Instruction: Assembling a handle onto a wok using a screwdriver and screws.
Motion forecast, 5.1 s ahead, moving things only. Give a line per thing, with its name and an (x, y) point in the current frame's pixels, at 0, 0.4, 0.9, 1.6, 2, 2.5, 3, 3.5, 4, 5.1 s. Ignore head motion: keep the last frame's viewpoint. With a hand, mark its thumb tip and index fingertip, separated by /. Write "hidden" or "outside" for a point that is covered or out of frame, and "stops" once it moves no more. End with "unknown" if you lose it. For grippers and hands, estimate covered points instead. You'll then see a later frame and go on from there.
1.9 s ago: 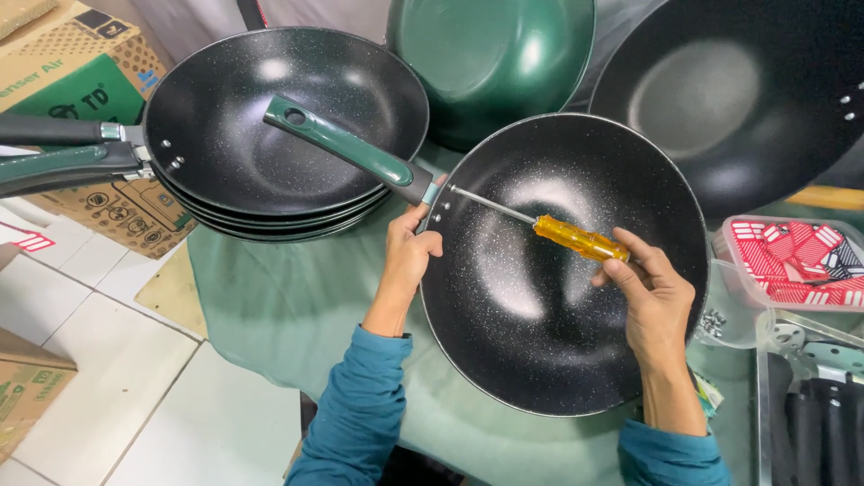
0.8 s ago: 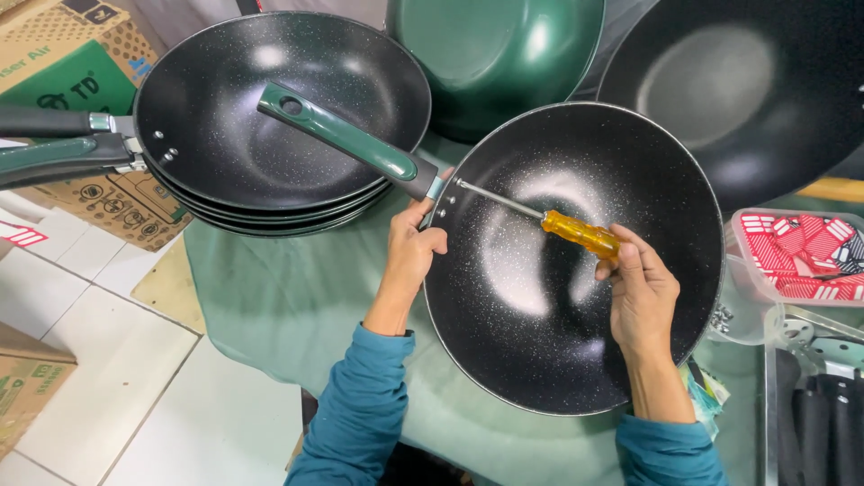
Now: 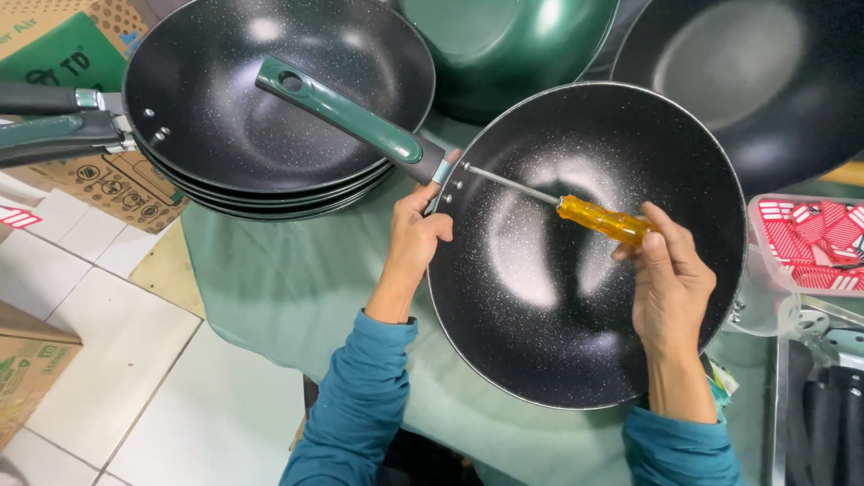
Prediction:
yellow-handled screwdriver: (574, 209) (570, 211) (584, 215) (565, 220) stops
right hand: (649, 237)/(650, 209) (643, 239)/(647, 216) (670, 237)/(657, 221) (649, 238)/(637, 224) (649, 237)/(636, 223) (645, 237)/(634, 221) (640, 236)/(625, 223) (640, 236)/(627, 223) (636, 247)/(645, 208) (637, 238)/(631, 226)

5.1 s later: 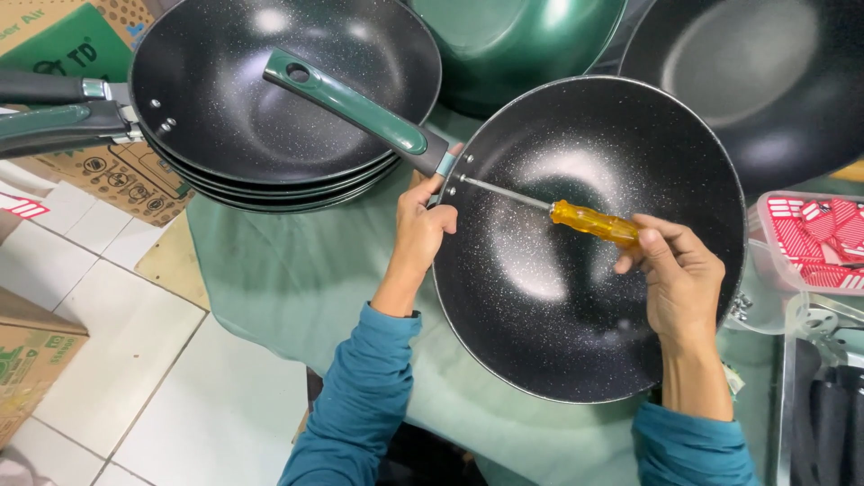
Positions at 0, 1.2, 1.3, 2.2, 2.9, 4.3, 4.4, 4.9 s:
black speckled wok with green handle: (589, 239) (586, 247) (586, 246) (582, 248) (581, 250) (573, 248) stops
left hand: (453, 223)/(461, 146) (450, 228)/(460, 152) (449, 227)/(458, 157) (445, 232)/(452, 171) (445, 237)/(450, 167) (438, 234)/(448, 157) stops
right hand: (644, 232)/(637, 220) (628, 237)/(638, 210) (637, 233)/(642, 210) (638, 232)/(635, 210) (623, 238)/(632, 208) (631, 241)/(644, 205) (637, 236)/(628, 225) (626, 243)/(638, 210)

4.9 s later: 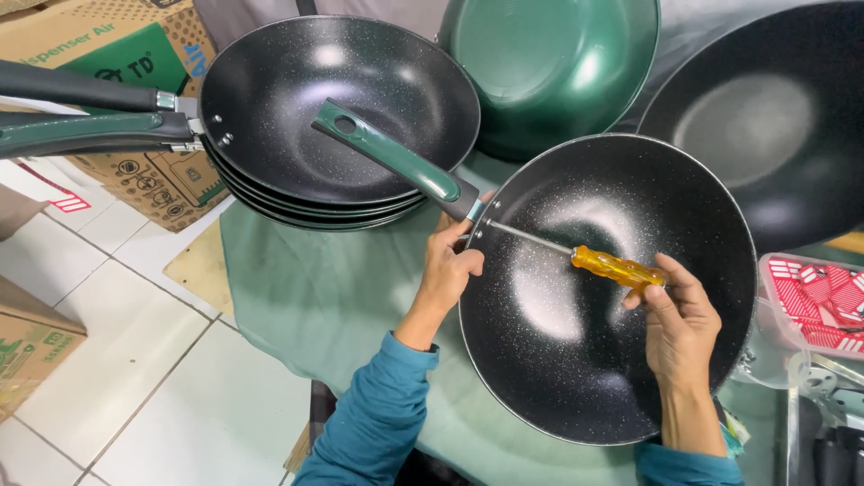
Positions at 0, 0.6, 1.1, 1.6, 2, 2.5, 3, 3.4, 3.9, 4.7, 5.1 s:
left hand: (479, 264)/(493, 196) (478, 265)/(493, 195) (480, 264)/(492, 197) (480, 263)/(493, 198) (486, 266)/(498, 216) (480, 265)/(493, 196) stops

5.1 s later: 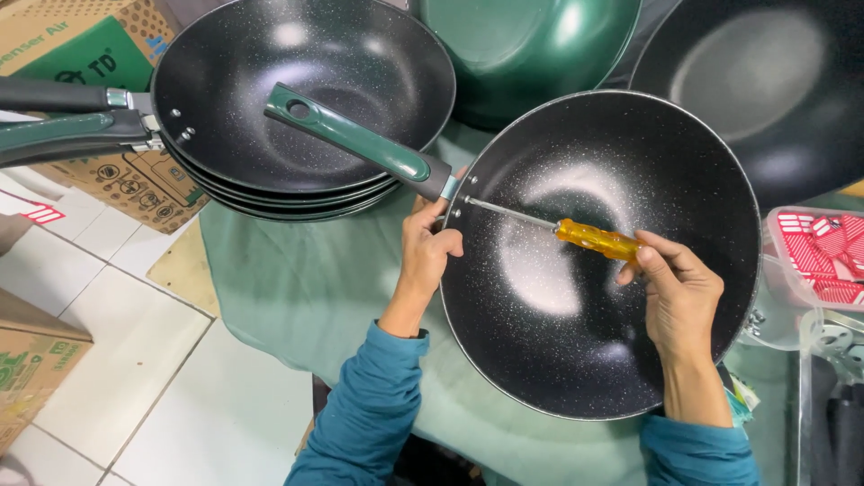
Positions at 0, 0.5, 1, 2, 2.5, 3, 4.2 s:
left hand: (460, 245)/(467, 170) (461, 247)/(470, 175) (460, 246)/(469, 173) (462, 250)/(474, 194) (462, 249)/(474, 195) (461, 247)/(470, 173) (461, 247)/(471, 177)
right hand: (640, 250)/(640, 235) (638, 258)/(649, 231) (638, 259)/(650, 225) (645, 251)/(633, 236) (640, 257)/(646, 224) (658, 258)/(650, 232) (641, 266)/(643, 229)

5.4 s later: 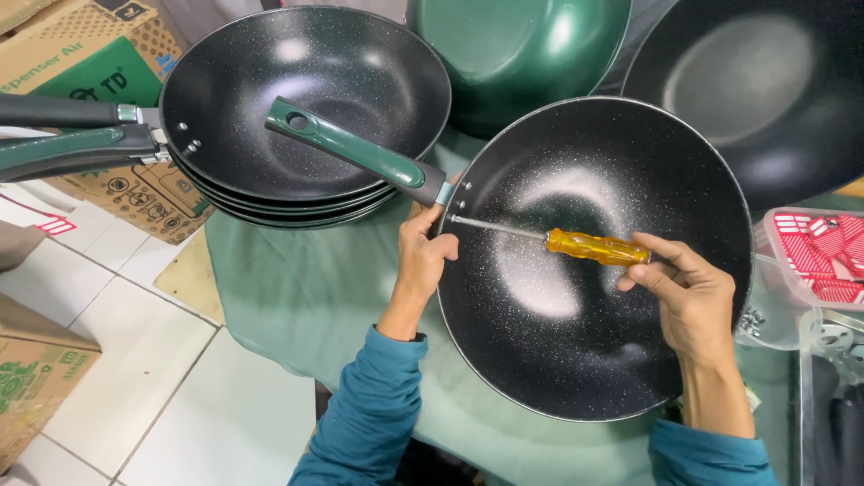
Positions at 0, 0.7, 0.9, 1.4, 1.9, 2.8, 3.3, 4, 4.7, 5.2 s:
left hand: (454, 251)/(460, 180) (455, 249)/(462, 180) (454, 249)/(460, 178) (455, 252)/(462, 179) (455, 250)/(463, 181) (456, 253)/(464, 179) (456, 252)/(461, 179) (458, 250)/(471, 211) (457, 249)/(470, 208) (457, 252)/(472, 202)
right hand: (631, 271)/(637, 237) (636, 256)/(632, 241) (639, 269)/(642, 234) (647, 255)/(637, 237) (642, 266)/(647, 242) (644, 255)/(631, 240) (631, 267)/(634, 232) (644, 249)/(629, 229) (638, 260)/(639, 226) (639, 257)/(641, 218)

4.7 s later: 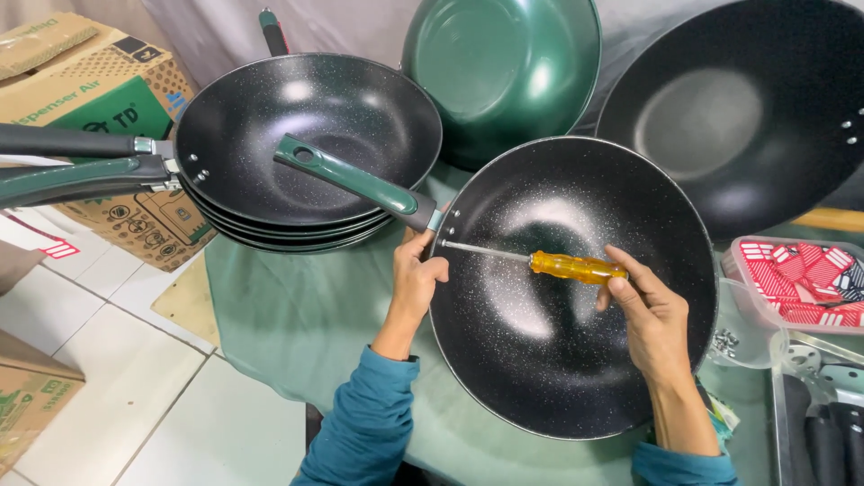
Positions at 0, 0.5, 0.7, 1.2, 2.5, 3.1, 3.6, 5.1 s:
yellow-handled screwdriver: (544, 263) (547, 261) (547, 262) (546, 266) (579, 245) (566, 247) (566, 249) (559, 254)
left hand: (448, 269)/(460, 232) (448, 272)/(461, 227) (447, 272)/(460, 223) (447, 272)/(462, 223) (454, 277)/(464, 214) (458, 280)/(471, 238) (456, 280)/(465, 214) (454, 277)/(459, 210)
right hand: (615, 281)/(615, 251) (616, 278)/(616, 243) (616, 277)/(611, 248) (621, 266)/(593, 268) (649, 272)/(649, 249) (635, 269)/(632, 247) (633, 273)/(640, 252) (630, 272)/(613, 263)

